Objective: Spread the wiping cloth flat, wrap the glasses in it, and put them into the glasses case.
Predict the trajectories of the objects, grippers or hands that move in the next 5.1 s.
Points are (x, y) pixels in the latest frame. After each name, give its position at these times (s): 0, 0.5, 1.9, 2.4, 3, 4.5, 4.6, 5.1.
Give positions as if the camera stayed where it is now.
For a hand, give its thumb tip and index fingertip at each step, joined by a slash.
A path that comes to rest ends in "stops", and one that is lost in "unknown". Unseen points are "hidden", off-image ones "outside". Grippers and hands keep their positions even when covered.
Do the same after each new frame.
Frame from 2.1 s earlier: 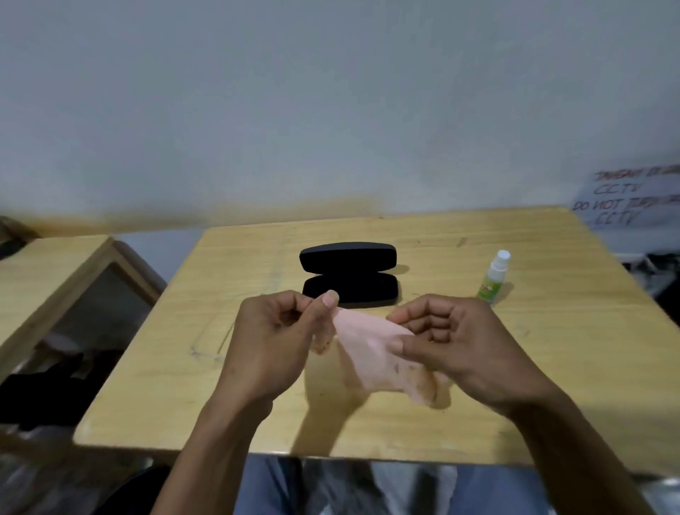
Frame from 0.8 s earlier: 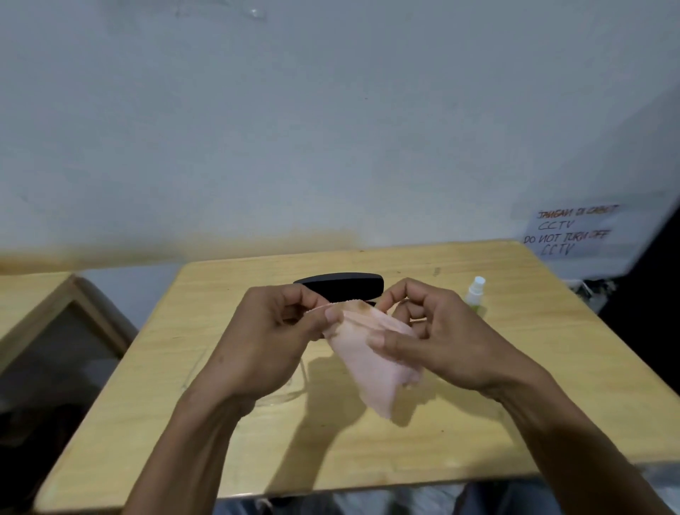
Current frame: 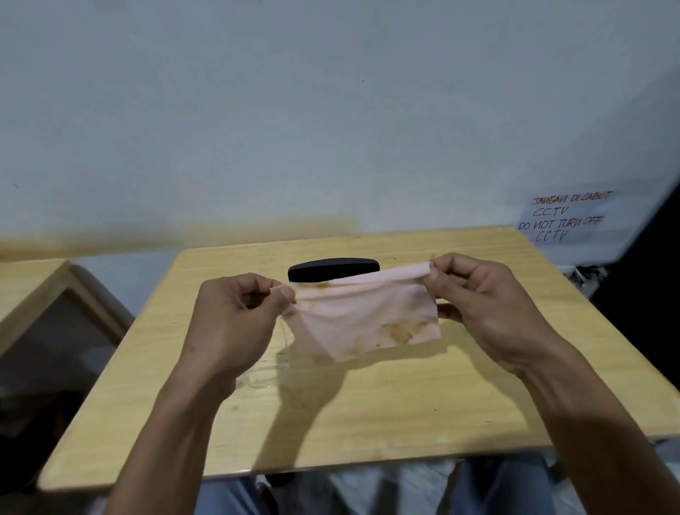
pink wiping cloth: (363, 315) (386, 359) (375, 368) (378, 377) stops
clear-framed glasses: (260, 374) (260, 374) (260, 374) (260, 374) (260, 374) (383, 384) stops
left hand: (286, 288)/(291, 297) (370, 311)/(368, 297) (335, 416)/(333, 415) (328, 429)/(331, 425) (272, 371)/(266, 361) (331, 368)/(331, 368) stops
right hand: (425, 272)/(419, 284) (363, 290)/(357, 307) (438, 406)/(438, 406) (440, 424)/(441, 422) (394, 365)/(393, 365) (427, 362)/(429, 359) (426, 364)/(428, 361) (425, 368)/(427, 364)

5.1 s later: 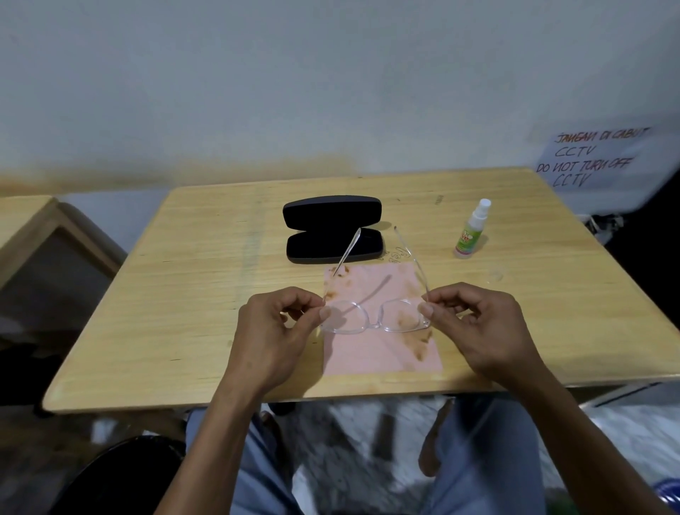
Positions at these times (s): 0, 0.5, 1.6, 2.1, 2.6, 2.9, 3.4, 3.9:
pink wiping cloth: (377, 319) (377, 319) (378, 316) (380, 335) (380, 336) (377, 337) (377, 317) (379, 315)
left hand: (326, 308)/(324, 310) (328, 318)/(323, 306) (331, 272)/(331, 281) (324, 304)/(320, 322) (317, 347)/(317, 348) (342, 356)/(341, 351) (329, 312)/(327, 320) (325, 306)/(327, 306)
right hand: (424, 308)/(426, 304) (435, 315)/(428, 297) (415, 266)/(415, 273) (432, 306)/(428, 311) (440, 368)/(437, 361) (429, 365)/(429, 363) (427, 313)/(429, 310) (428, 309)/(427, 301)

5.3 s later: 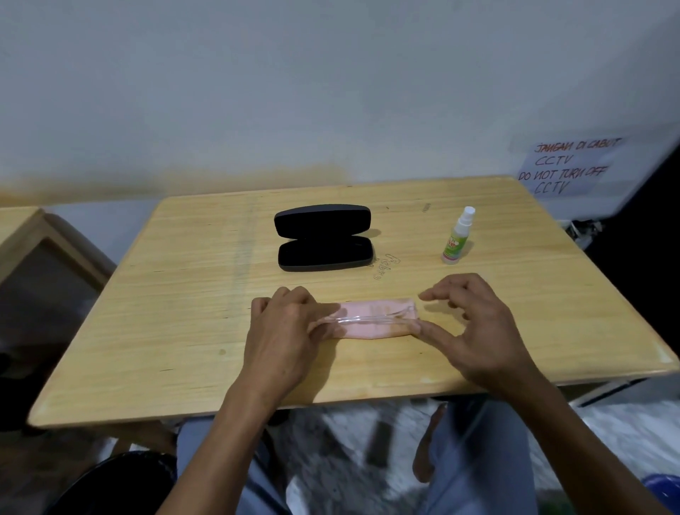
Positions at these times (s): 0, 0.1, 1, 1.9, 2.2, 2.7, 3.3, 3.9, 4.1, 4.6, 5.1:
pink wiping cloth: (370, 322) (368, 321) (365, 318) (324, 250) stops
clear-framed glasses: (368, 319) (366, 318) (365, 322) (324, 249) stops
left hand: (340, 316)/(340, 297) (336, 317)/(332, 291) (327, 325)/(328, 316) (290, 247)/(293, 244) (291, 248)/(293, 246) (294, 249)/(294, 247) (291, 247)/(282, 234) (282, 208)/(286, 219) (283, 212)/(286, 225) (283, 226)/(290, 226) (290, 231)/(293, 225)
right hand: (412, 327)/(420, 299) (408, 330)/(410, 285) (406, 325)/(405, 319) (358, 252)/(360, 246) (358, 253)/(358, 249) (359, 254)/(357, 250) (364, 244)/(365, 234) (356, 202)/(356, 217) (359, 211)/(356, 219) (361, 225)/(357, 220) (363, 230)/(359, 219)

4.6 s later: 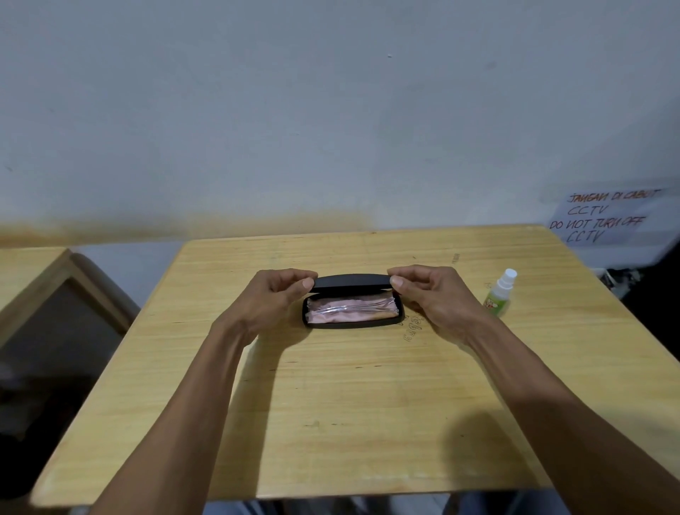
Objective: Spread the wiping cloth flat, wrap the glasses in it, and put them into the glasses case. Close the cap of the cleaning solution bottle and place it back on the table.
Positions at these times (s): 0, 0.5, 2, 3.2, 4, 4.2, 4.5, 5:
black glasses case: (353, 296) (353, 298) (353, 312) (337, 236) stops
left hand: (310, 281)/(317, 279) (318, 288)/(320, 280) (334, 330)/(322, 292) (312, 239)/(305, 222) (313, 254)/(305, 234) (333, 288)/(322, 264) (432, 328)/(420, 300) (526, 302)/(511, 282)
right hand: (392, 282)/(387, 275) (394, 288)/(389, 275) (386, 333)/(387, 298) (360, 247)/(367, 226) (368, 262)/(378, 234) (395, 304)/(400, 275) (524, 343)/(531, 325) (523, 348)/(528, 332)

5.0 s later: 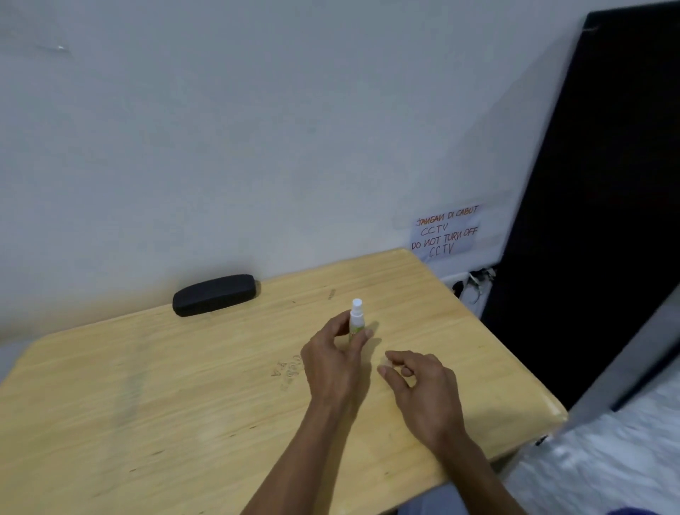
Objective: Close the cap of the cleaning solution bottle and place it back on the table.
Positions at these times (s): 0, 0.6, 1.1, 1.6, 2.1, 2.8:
small spray bottle with green label: (356, 324) (343, 362) (342, 374) (341, 367) (322, 307) (286, 273)
clear bottle cap: (386, 363) (349, 331) (340, 354) (339, 343) (321, 284) (280, 254)
left hand: (370, 327)/(359, 311) (351, 369)/(344, 349) (349, 381)/(345, 363) (350, 374)/(346, 356) (261, 351)/(234, 329) (250, 351)/(226, 334)
right hand: (383, 368)/(387, 351) (355, 339)/(354, 321) (347, 356)/(342, 342) (343, 360)/(340, 332) (320, 298)/(324, 276) (282, 262)/(282, 248)

